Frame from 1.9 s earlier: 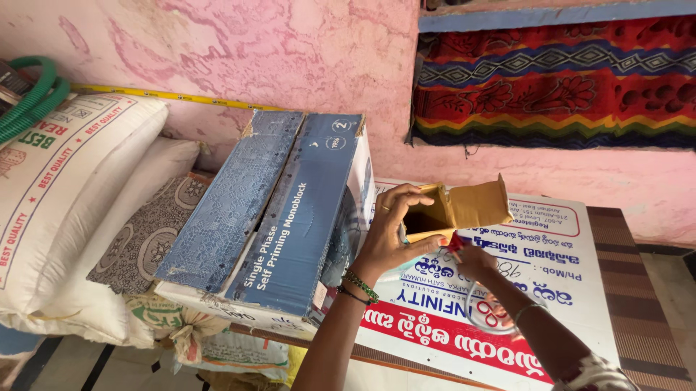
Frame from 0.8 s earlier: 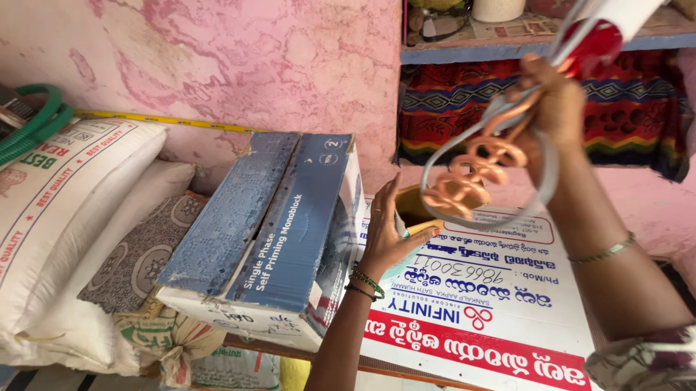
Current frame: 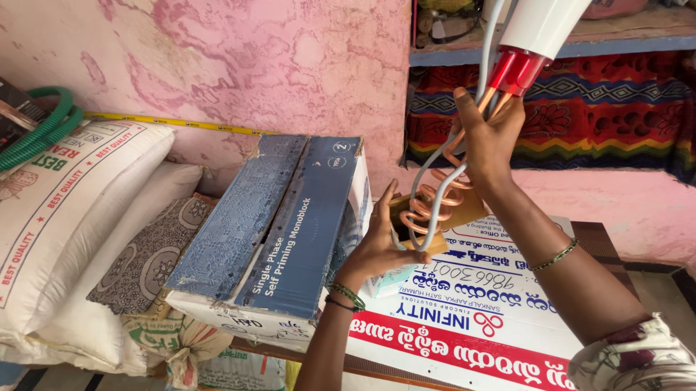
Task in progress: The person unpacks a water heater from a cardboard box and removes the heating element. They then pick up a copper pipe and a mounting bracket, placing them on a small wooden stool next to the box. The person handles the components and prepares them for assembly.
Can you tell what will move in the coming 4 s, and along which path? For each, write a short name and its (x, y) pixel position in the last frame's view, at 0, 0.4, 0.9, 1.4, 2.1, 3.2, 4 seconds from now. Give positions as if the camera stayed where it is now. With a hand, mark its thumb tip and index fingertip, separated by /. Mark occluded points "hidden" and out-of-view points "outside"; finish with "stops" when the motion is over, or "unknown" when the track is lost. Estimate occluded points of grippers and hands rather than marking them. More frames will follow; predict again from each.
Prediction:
white and maroon immersion heater with copper coil: (500, 100) (476, 113) (462, 122) (471, 121) (480, 125) (483, 149) (459, 157)
left hand: (429, 264)/(393, 183) (420, 270)/(399, 177) (425, 238)/(398, 157) (409, 198)/(392, 160) (446, 247)/(409, 179) (437, 269)/(411, 191) (437, 251)/(408, 191)
right hand: (461, 93)/(482, 90) (432, 112)/(467, 99) (414, 134)/(447, 116) (423, 128)/(449, 122) (436, 128)/(468, 114) (431, 150)/(441, 153) (419, 167)/(427, 162)

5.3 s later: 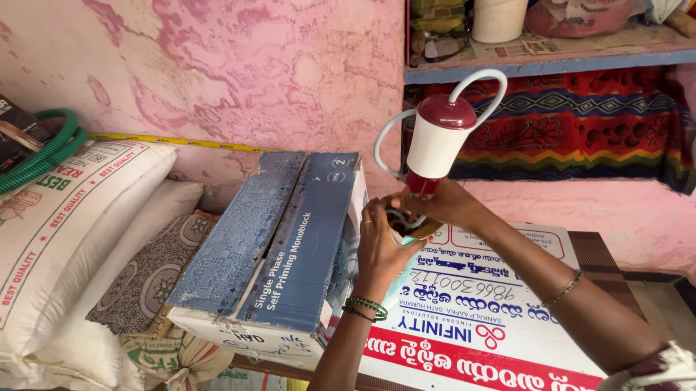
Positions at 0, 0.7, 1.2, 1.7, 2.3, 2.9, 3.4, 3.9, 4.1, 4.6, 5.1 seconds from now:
white and maroon immersion heater with copper coil: (426, 172) (408, 195) (411, 197) (392, 204) (394, 200) (401, 200) (417, 178) (415, 192) (415, 197) (410, 197) (404, 212)
slim teal and white heater carton: (402, 258) (399, 271) (400, 274) (397, 274) (401, 272) (399, 278) stops
left hand: (429, 240)/(390, 197) (429, 251)/(392, 211) (427, 261)/(392, 212) (427, 268)/(391, 203) (426, 260)/(397, 206) (428, 263)/(404, 208) (424, 253)/(385, 203) (418, 263)/(387, 206) (414, 260)/(384, 201) (423, 261)/(384, 203) (427, 268)/(384, 207)
right hand: (396, 203)/(406, 201) (441, 232)/(420, 210) (424, 227)/(417, 211) (409, 234)/(411, 225) (417, 211)/(406, 193) (396, 237)/(374, 188) (387, 199)/(395, 197) (407, 223)/(399, 195) (397, 229)/(395, 208) (455, 239)/(425, 142) (409, 230)/(389, 173)

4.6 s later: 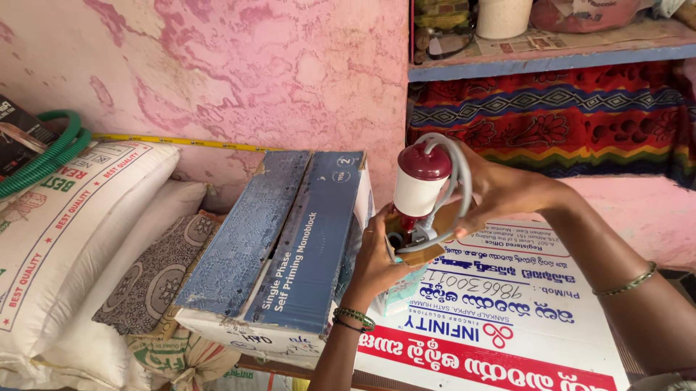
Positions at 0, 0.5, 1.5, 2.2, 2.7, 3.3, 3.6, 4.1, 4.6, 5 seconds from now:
white and maroon immersion heater with copper coil: (416, 198) (410, 212) (413, 234) (411, 231) (412, 235) (416, 230) (408, 227) (411, 235) (412, 241) (411, 252)
left hand: (429, 261)/(389, 202) (433, 268)/(389, 206) (434, 281)/(405, 220) (433, 275)/(398, 219) (432, 273)/(395, 216) (431, 272)/(394, 214) (432, 268)/(387, 210) (439, 267)/(408, 215) (437, 272)/(407, 215) (434, 284)/(406, 225)
right hand: (463, 240)/(432, 142) (415, 231)/(395, 173) (435, 256)/(396, 207) (438, 248)/(388, 200) (438, 251)/(392, 211) (441, 255)/(397, 194) (400, 209)/(396, 202) (414, 225)/(400, 210) (387, 220)/(404, 220) (393, 233)/(400, 223)

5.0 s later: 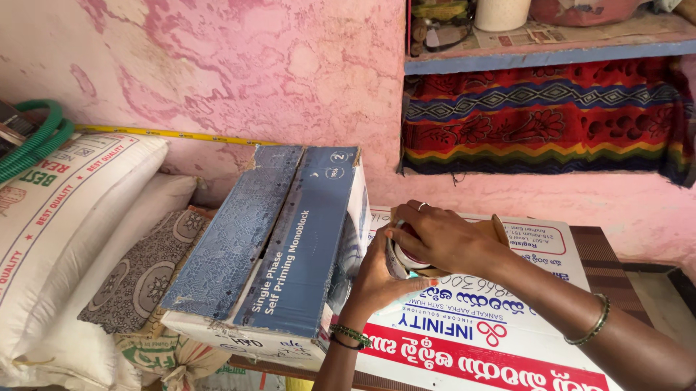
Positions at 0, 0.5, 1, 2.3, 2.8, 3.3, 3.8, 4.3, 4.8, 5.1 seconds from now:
white and maroon immersion heater with copper coil: (409, 254) (410, 264) (416, 259) (414, 253) (437, 268) (438, 274) (431, 275) (422, 280) (389, 263) (390, 252)
slim teal and white heater carton: (405, 288) (407, 284) (409, 286) (413, 285) (437, 294) (433, 300) (426, 302) (411, 308) (405, 298) (409, 290)
left hand: (433, 286)/(403, 226) (435, 291)/(395, 242) (438, 292)/(394, 240) (444, 300)/(390, 242) (433, 278)/(404, 234) (422, 263)/(427, 251) (424, 266)/(415, 250) (411, 270)/(410, 252) (422, 288)/(374, 234) (416, 261)/(382, 228)
right hand: (391, 235)/(397, 225) (401, 246)/(395, 234) (373, 242)/(384, 238) (420, 259)/(393, 215) (446, 285)/(426, 253) (444, 290)/(431, 256) (441, 283)/(430, 255) (430, 292)/(415, 261) (402, 269)/(403, 242) (434, 220)/(440, 185)

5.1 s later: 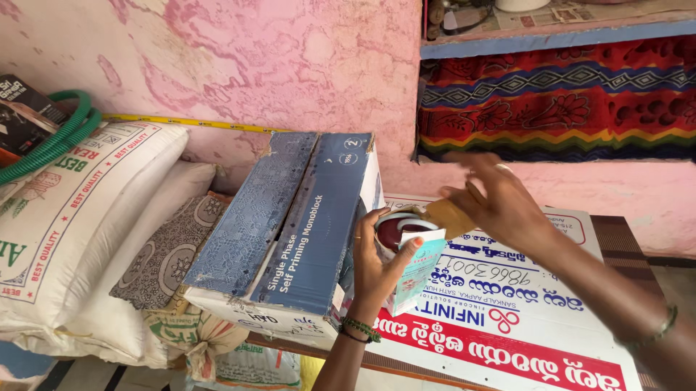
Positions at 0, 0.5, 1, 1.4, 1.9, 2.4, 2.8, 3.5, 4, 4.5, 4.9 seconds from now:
white and maroon immersion heater with copper coil: (396, 231) (407, 217) (403, 224) hidden hidden hidden hidden hidden hidden hidden hidden
slim teal and white heater carton: (413, 269) (421, 260) (422, 260) (408, 264) (403, 266) (403, 278) (406, 278) (492, 266) (450, 285) (421, 276) (457, 283)
left hand: (421, 241)/(389, 209) (428, 228)/(391, 188) (434, 229)/(404, 199) (423, 235)/(394, 198) (424, 248)/(373, 197) (427, 261)/(370, 203) (431, 270)/(380, 208) (438, 306)/(420, 256) (418, 290)/(413, 251) (416, 284)/(401, 264) (419, 302)/(408, 259)
right hand: (441, 202)/(448, 167) (490, 194)/(458, 192) (422, 232)/(417, 190) (408, 242)/(401, 200) (398, 242)/(379, 215) (377, 253)/(366, 211) (376, 247)/(373, 207) (553, 246)/(537, 231) (510, 347)/(518, 288) (432, 344)/(467, 314) (507, 344)/(516, 299)

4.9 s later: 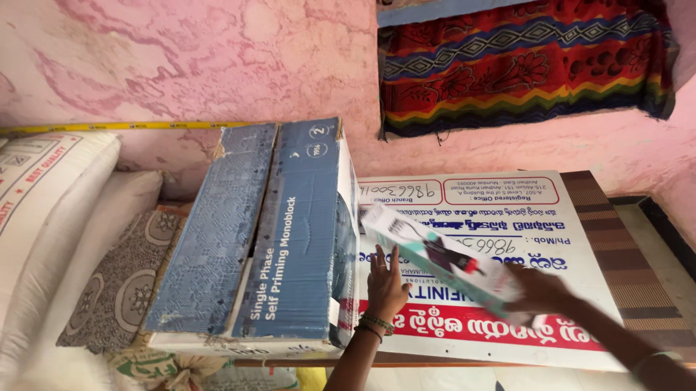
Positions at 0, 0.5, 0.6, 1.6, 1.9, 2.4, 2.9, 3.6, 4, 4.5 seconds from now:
slim teal and white heater carton: (446, 261) (425, 268) (395, 254) (372, 262) (370, 272) (370, 272) (379, 267) (503, 253) (530, 262) (530, 262)
large blue monoblock pump box: (256, 237) (256, 237) (256, 237) (256, 237) (256, 237) (256, 237) (264, 251) (242, 253) (293, 254) (296, 248)
left hand: (411, 286)/(394, 245) (408, 337)/(391, 290) (399, 332)/(386, 292) (408, 377)/(401, 336) (396, 374)/(399, 342) outside (151, 323)/(176, 305) (136, 312)/(158, 285) (161, 315)/(188, 283) (185, 289)/(217, 269)
right hand: (502, 313)/(503, 266) (453, 258)/(451, 236) (412, 259)/(416, 223) (429, 378)/(421, 319) (417, 371)/(420, 321) (430, 363)/(426, 323) (377, 330)/(392, 289) (469, 307)/(503, 282) (339, 291)/(371, 259) (370, 303)/(373, 287)

